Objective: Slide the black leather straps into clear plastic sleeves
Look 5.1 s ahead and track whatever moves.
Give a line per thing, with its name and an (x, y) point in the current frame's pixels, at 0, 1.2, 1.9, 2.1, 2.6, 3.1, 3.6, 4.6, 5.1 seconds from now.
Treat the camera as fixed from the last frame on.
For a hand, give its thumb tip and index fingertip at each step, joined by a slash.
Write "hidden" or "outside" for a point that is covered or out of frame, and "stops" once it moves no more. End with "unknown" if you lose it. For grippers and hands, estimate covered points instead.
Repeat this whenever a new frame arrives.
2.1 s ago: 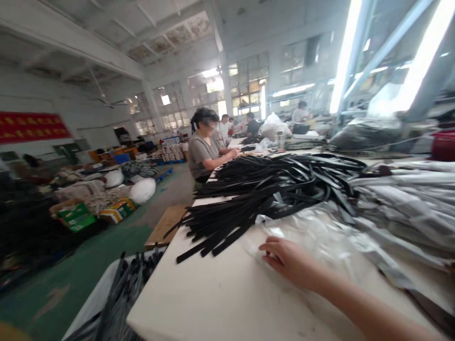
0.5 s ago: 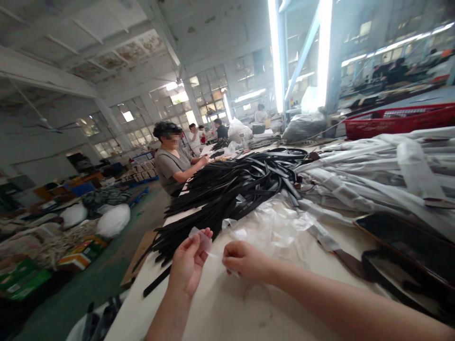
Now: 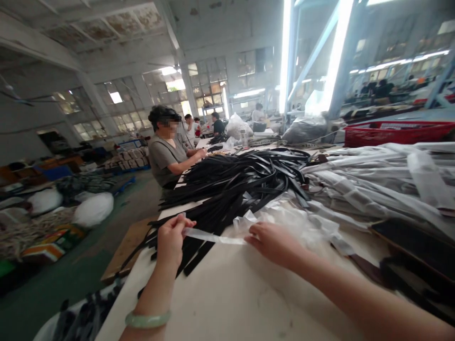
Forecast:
clear plastic sleeve: (224, 240) (213, 262) (246, 285) (250, 288) (249, 284) (249, 282) (248, 278) (248, 281) (246, 276)
black leather strap: (203, 252) (207, 247) (260, 214) (262, 215) (259, 214) (263, 211) (268, 211) (273, 213) (264, 216)
left hand: (191, 216)/(190, 225) (195, 226)/(191, 218) (238, 244)/(231, 233) (243, 248)/(234, 233) (241, 246)/(238, 250) (236, 248)/(231, 255) (234, 247)/(230, 253) (241, 254)/(244, 260) (233, 249)/(235, 259)
right hand: (246, 238)/(254, 244) (230, 224)/(229, 224) (245, 251)/(245, 244) (251, 248)/(249, 251) (252, 233)/(253, 234) (253, 233)/(261, 243) (255, 239)/(268, 247) (255, 250)/(266, 253) (258, 235)/(268, 239)

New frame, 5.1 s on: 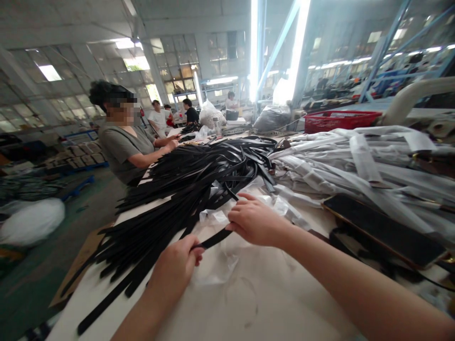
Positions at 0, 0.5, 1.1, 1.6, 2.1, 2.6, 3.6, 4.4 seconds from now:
clear plastic sleeve: (213, 275) (211, 274) (206, 277) (193, 288) (177, 301) (159, 316) (184, 323) (182, 318)
black leather strap: (231, 208) (229, 215) (225, 220) (217, 261) (191, 195) (248, 185) (250, 185) (239, 194)
left hand: (200, 249)/(202, 259) (200, 252)/(205, 248) (196, 251)/(196, 269) unknown
right hand: (224, 229)/(236, 231) (220, 232)/(231, 235) (221, 227)/(233, 230) (219, 271)/(216, 255) (268, 173)/(259, 162) (218, 214)/(219, 233) (224, 207)/(225, 216) (224, 210)/(222, 221)

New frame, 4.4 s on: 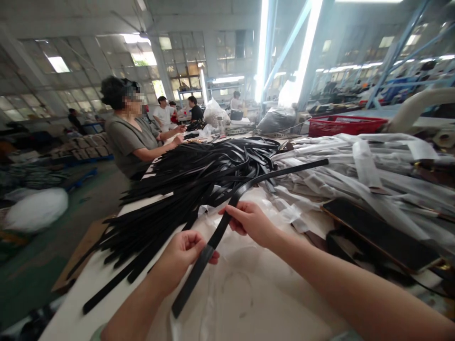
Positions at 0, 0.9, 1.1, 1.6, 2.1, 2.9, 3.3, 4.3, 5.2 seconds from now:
clear plastic sleeve: (181, 303) (192, 271) (184, 303) (170, 331) (175, 321) (186, 303) (181, 315) (182, 307) (163, 340)
black leather strap: (240, 191) (245, 187) (240, 194) (229, 210) (218, 231) (214, 239) (213, 251) (188, 292) (163, 340)
left hand: (215, 239)/(206, 252) (210, 237)/(213, 249) (209, 246)/(224, 259) (211, 240)/(218, 256) (212, 241)/(218, 260) (214, 242)/(217, 260) (213, 241)/(217, 260) (212, 238)/(214, 254) unknown
right hand: (225, 206)/(222, 217) (236, 191)/(227, 202) (231, 197)/(227, 210) (218, 218)/(218, 230) (230, 201)/(225, 209) (219, 218)/(216, 229) (214, 227)/(209, 236) (211, 234)/(219, 243) (222, 222)/(227, 226)

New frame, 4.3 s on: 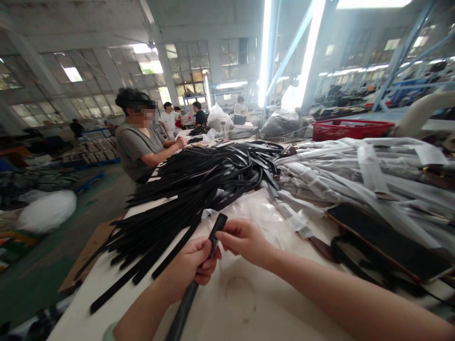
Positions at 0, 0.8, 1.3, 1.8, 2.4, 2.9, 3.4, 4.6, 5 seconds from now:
clear plastic sleeve: (185, 308) (166, 340) hidden hidden hidden hidden hidden hidden hidden
black leather strap: (191, 294) (166, 340) hidden hidden hidden hidden hidden hidden hidden
clear plastic sleeve: hidden hidden hidden hidden (233, 251) (193, 285) (159, 331) (144, 278) (207, 281)
right hand: (214, 236)/(222, 246) (225, 225)/(230, 229) unknown

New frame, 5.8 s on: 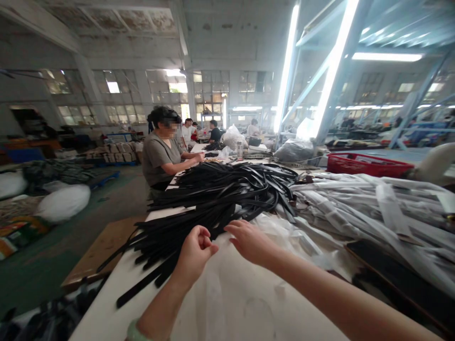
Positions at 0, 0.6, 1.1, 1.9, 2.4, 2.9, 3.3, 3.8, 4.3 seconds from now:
clear plastic sleeve: (212, 294) (202, 305) (202, 303) (210, 310) (208, 303) (210, 305) (209, 309) (212, 302) (204, 304)
black leather strap: (226, 220) (220, 230) (227, 230) (252, 211) (264, 215) (258, 218) (253, 218) (260, 214) (250, 220)
left hand: (219, 246)/(209, 238) (207, 247)/(200, 240) (210, 246)/(199, 236) (221, 254)/(214, 240) (216, 244)/(210, 233) (220, 252)/(216, 237) (222, 254)/(218, 240) (226, 258)/(220, 237) (227, 257)/(220, 236)
right hand: (232, 240)/(223, 233) (224, 238)/(216, 228) (206, 235)/(208, 244) (245, 211)/(246, 210) (231, 232)/(227, 243) (225, 238)/(231, 246) (223, 244)/(226, 248) (243, 209)/(237, 229) (236, 215)/(232, 233)

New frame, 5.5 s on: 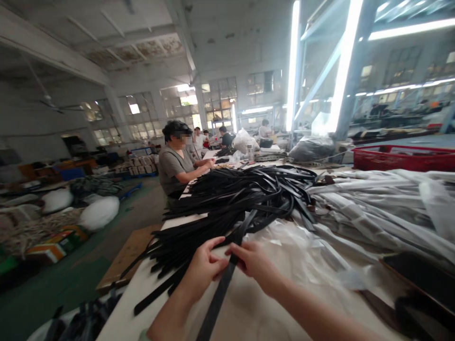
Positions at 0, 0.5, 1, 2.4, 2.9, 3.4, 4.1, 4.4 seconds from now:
clear plastic sleeve: (215, 308) (212, 301) (213, 331) hidden hidden hidden hidden hidden
black leather strap: (242, 232) (226, 250) (226, 277) hidden hidden hidden hidden hidden
clear plastic sleeve: hidden hidden hidden hidden hidden (261, 266) (250, 265) (281, 338)

